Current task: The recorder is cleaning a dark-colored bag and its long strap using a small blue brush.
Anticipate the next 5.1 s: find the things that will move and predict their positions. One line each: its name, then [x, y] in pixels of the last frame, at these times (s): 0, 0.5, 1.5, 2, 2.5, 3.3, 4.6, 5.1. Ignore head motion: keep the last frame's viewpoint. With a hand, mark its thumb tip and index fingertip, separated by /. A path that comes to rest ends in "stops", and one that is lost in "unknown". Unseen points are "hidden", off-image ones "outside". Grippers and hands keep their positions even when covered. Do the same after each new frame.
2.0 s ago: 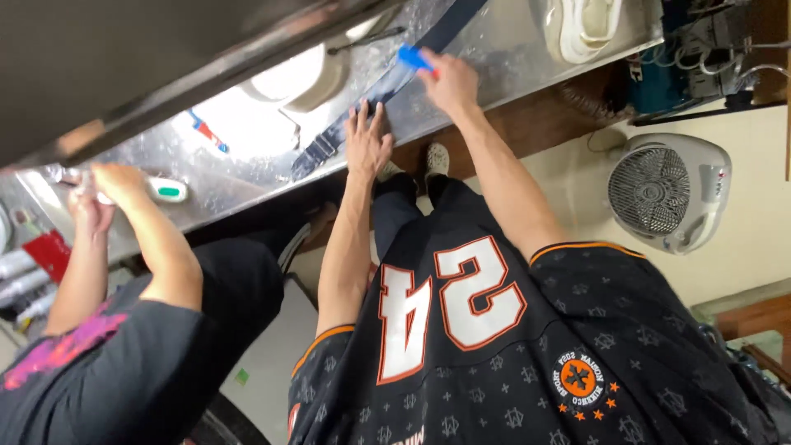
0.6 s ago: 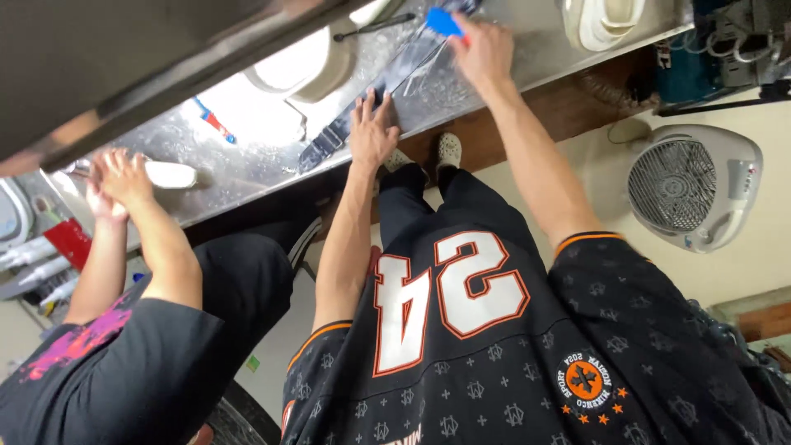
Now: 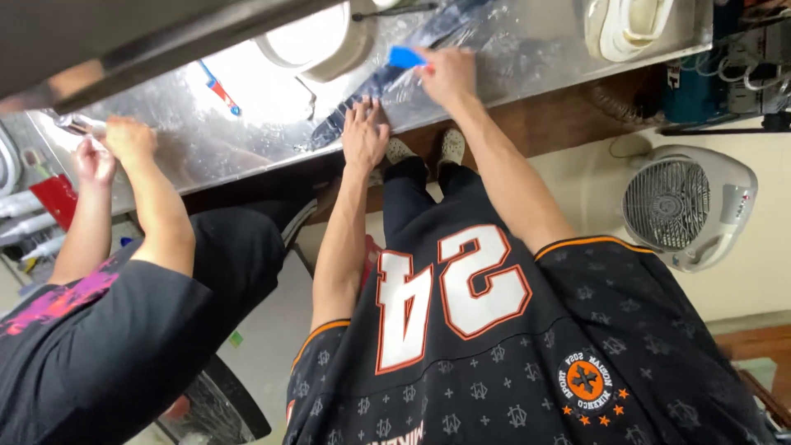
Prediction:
small blue scrub brush with red handle: [410, 58] [403, 83] [389, 52] hidden hidden [406, 73] [449, 20] [404, 67]
long dark bag strap with buckle: [386, 77] [385, 80] [381, 75] [344, 104] [362, 95] [369, 87] [379, 76] [373, 85]
left hand: [382, 127]/[375, 102] [385, 129]/[375, 98] [381, 124]/[373, 93] [379, 127]/[375, 110] [349, 142]/[346, 118] [400, 120]/[387, 79] [396, 116]/[386, 80] [387, 123]/[385, 90]
right hand: [406, 84]/[404, 63] [415, 84]/[412, 63] [390, 69]/[391, 44] [254, 2]/outside [373, 47]/[372, 48] [414, 66]/[413, 51] [432, 39]/[438, 26] [435, 21]/[442, 10]

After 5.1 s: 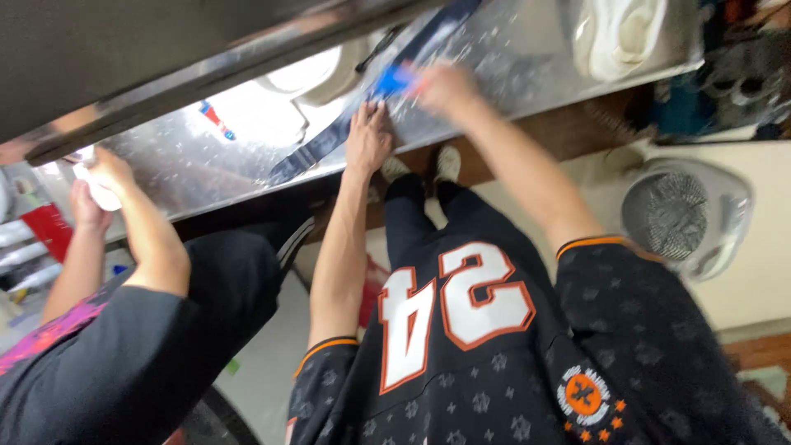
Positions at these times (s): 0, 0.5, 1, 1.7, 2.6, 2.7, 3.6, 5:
small blue scrub brush with red handle: [399, 80] [406, 70] [414, 59] [466, 51] [438, 72] [383, 102] hidden [462, 62]
long dark bag strap with buckle: [368, 99] [373, 92] [380, 99] [375, 108] [374, 107] [367, 115] [361, 108] [362, 106]
right hand: [429, 36]/[436, 26] [435, 57]/[444, 51] [414, 78]/[414, 57] [444, 56]/[454, 54] [425, 67]/[436, 77] [383, 112]/[385, 93] [367, 75]/[371, 55] [460, 46]/[464, 51]

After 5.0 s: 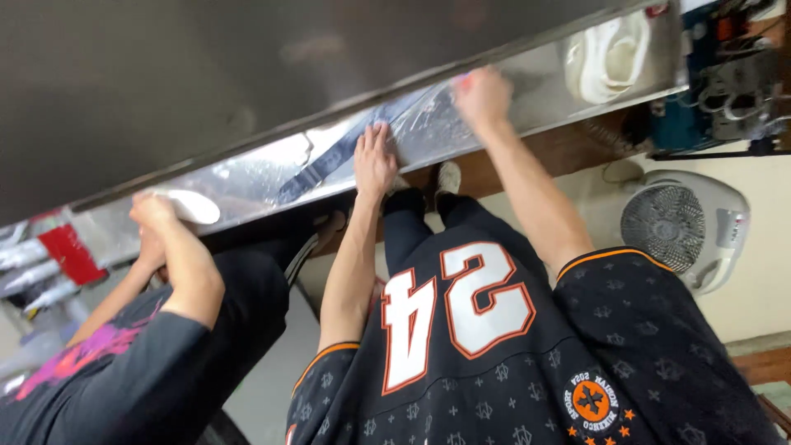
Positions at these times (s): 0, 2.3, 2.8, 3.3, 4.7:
small blue scrub brush with red handle: [462, 83] hidden hidden hidden [453, 119]
long dark bag strap with buckle: [366, 125] [413, 106] [409, 114] [413, 105] [423, 149]
left hand: [388, 154]/[383, 122] [398, 137]/[391, 113] [395, 142]/[392, 122] [430, 116]/[429, 87] [453, 152]/[448, 132]

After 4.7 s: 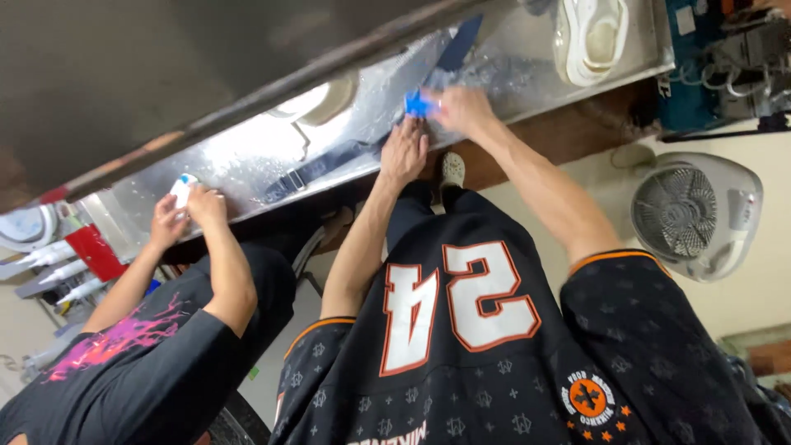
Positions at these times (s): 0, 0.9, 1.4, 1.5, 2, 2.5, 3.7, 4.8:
small blue scrub brush with red handle: [423, 104] [438, 84] [428, 101] [455, 44] [360, 84] hidden [490, 66] [455, 72]
left hand: [425, 137]/[420, 118] [424, 144]/[420, 122] [426, 133]/[422, 111] [427, 134]/[422, 113] [426, 138]/[423, 118] [434, 138]/[425, 112] [428, 150]/[419, 136] [422, 141]/[418, 112]
right hand: [431, 102]/[428, 79] [444, 93]/[439, 69] [436, 86]/[435, 76] [453, 64]/[452, 39] [360, 95]/[362, 69] [316, 61]/[314, 49] [492, 76]/[498, 50] [453, 81]/[458, 57]

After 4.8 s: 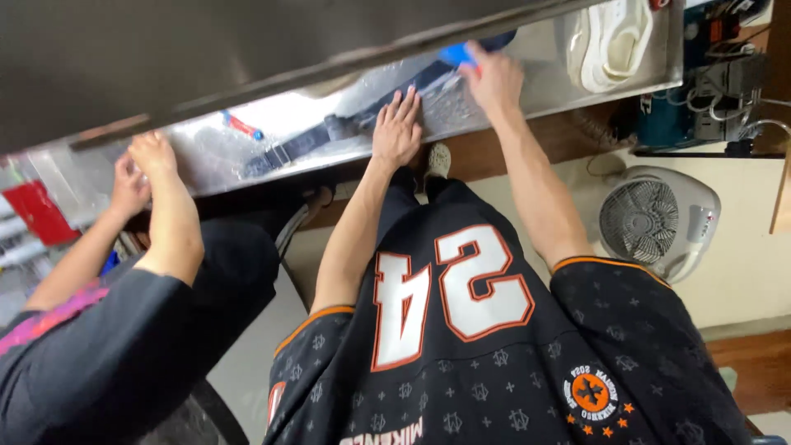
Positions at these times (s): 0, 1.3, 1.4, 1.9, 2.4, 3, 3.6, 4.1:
small blue scrub brush with red handle: [462, 58] [460, 58] [488, 44] [462, 72] [441, 87] [454, 89] [450, 94] [535, 32]
left hand: [417, 126]/[416, 94] [423, 126]/[418, 88] [428, 126]/[422, 90] [422, 135]/[417, 98] [428, 137]/[425, 97] [426, 140]/[424, 101] [425, 139]/[424, 102] [432, 131]/[432, 95]
right hand: [458, 68]/[468, 43] [455, 75]/[466, 49] [482, 55]/[496, 33] [458, 86]/[468, 61] [442, 102]/[453, 91] [456, 101]/[455, 76] [453, 109]/[454, 82] [521, 46]/[525, 21]

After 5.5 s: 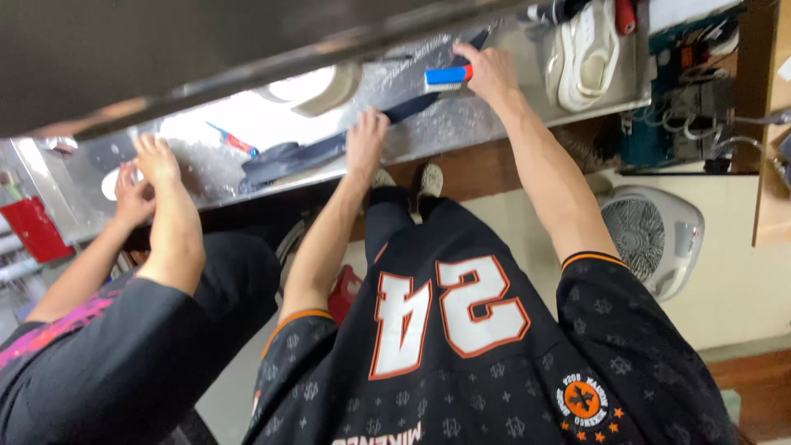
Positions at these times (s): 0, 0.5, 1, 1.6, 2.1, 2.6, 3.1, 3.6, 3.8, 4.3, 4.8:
small blue scrub brush with red handle: [450, 77] [436, 57] [417, 98] [424, 75] [413, 93] [431, 93] [444, 95] [465, 62] [436, 76] [451, 62] [453, 54]
long dark bag strap with buckle: [371, 124] [366, 127] [366, 121] [361, 123] [359, 126] [359, 124] [360, 120] [358, 113] [363, 114] stops
left hand: [376, 132]/[378, 113] [398, 140]/[400, 110] [393, 144]/[395, 112] [392, 146]/[394, 112] [396, 147]/[395, 109] [400, 146]/[401, 107] [395, 145]/[397, 108] [408, 115]/[398, 88] [427, 121]/[424, 84] [423, 127]/[423, 83] [421, 125]/[423, 84]
right hand: [469, 68]/[454, 41] [431, 69]/[440, 43] [420, 107]/[423, 91] [422, 87]/[429, 60] [415, 105]/[419, 80] [433, 103]/[431, 77] [443, 108]/[441, 81] [460, 73]/[468, 47] [446, 66]/[455, 41] [458, 64]/[465, 42] [447, 78]/[448, 51]

